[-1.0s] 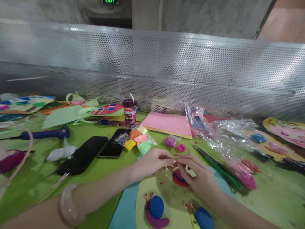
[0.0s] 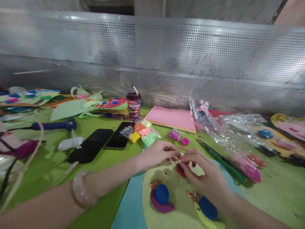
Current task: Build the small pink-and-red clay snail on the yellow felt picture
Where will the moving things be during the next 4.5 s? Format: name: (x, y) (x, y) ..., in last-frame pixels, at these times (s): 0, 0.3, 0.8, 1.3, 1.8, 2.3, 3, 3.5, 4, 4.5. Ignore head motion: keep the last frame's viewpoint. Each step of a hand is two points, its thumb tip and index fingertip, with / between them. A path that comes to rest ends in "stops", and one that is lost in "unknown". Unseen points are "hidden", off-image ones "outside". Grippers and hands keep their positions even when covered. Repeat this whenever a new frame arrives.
right hand: (185, 162)/(183, 164) (171, 193)/(166, 198) (162, 201)/(158, 204) (165, 202)/(154, 205) (169, 206)/(156, 210) (170, 206)/(158, 208) (184, 158)/(180, 157) stops

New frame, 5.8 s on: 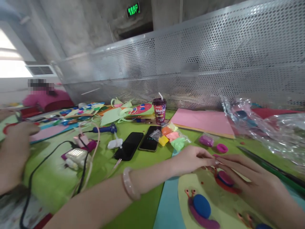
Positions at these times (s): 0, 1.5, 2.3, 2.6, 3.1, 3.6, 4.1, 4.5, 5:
right hand: (229, 175)/(215, 167) (226, 166)/(220, 166) (230, 170)/(226, 172) (223, 215)/(213, 219) (212, 212)/outside (212, 214)/(206, 221) (217, 220)/outside (212, 218)/(204, 222) (212, 216)/(201, 213)

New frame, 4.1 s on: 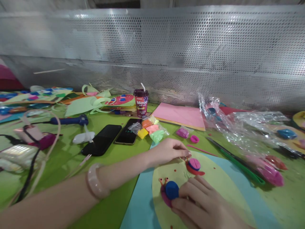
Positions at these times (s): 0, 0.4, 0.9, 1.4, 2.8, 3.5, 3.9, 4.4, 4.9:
right hand: (184, 201)/(176, 209) (180, 200)/(173, 204) (181, 198)/(171, 197) (181, 205)/(174, 209) (194, 193)/(181, 191) (193, 155)/(189, 155) (195, 154)/(191, 155) (196, 154)/(191, 156) (195, 155)/(189, 152)

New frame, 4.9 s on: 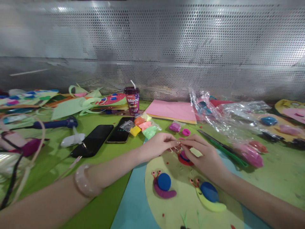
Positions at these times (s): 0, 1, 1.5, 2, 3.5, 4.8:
right hand: (184, 146)/(179, 144) (184, 146)/(181, 146) (184, 146)/(181, 147) (180, 162)/(177, 164) (173, 196)/(168, 197) (177, 200)/(166, 198)

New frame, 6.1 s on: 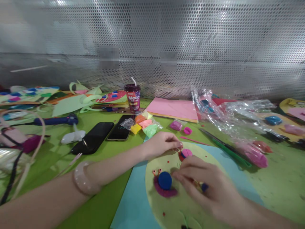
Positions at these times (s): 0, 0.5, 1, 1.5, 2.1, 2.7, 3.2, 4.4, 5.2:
right hand: (182, 174)/(176, 185) (186, 142)/(184, 146) (186, 147)/(181, 146) (187, 146)/(185, 148) (186, 147)/(185, 147) (186, 146)/(181, 144) (186, 146)/(181, 147) (188, 146)/(188, 156) (185, 153)/(180, 155)

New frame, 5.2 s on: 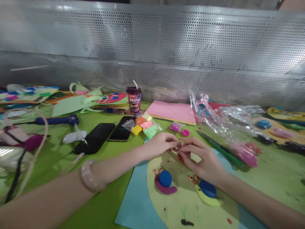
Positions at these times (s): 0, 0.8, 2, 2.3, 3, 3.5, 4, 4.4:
right hand: (184, 152)/(179, 155) (183, 206)/(177, 206) (177, 202)/(170, 208) (175, 201)/(164, 203) (179, 194)/(170, 200) (179, 185)/(170, 190) (178, 185)/(168, 186) (175, 189)/(168, 187)

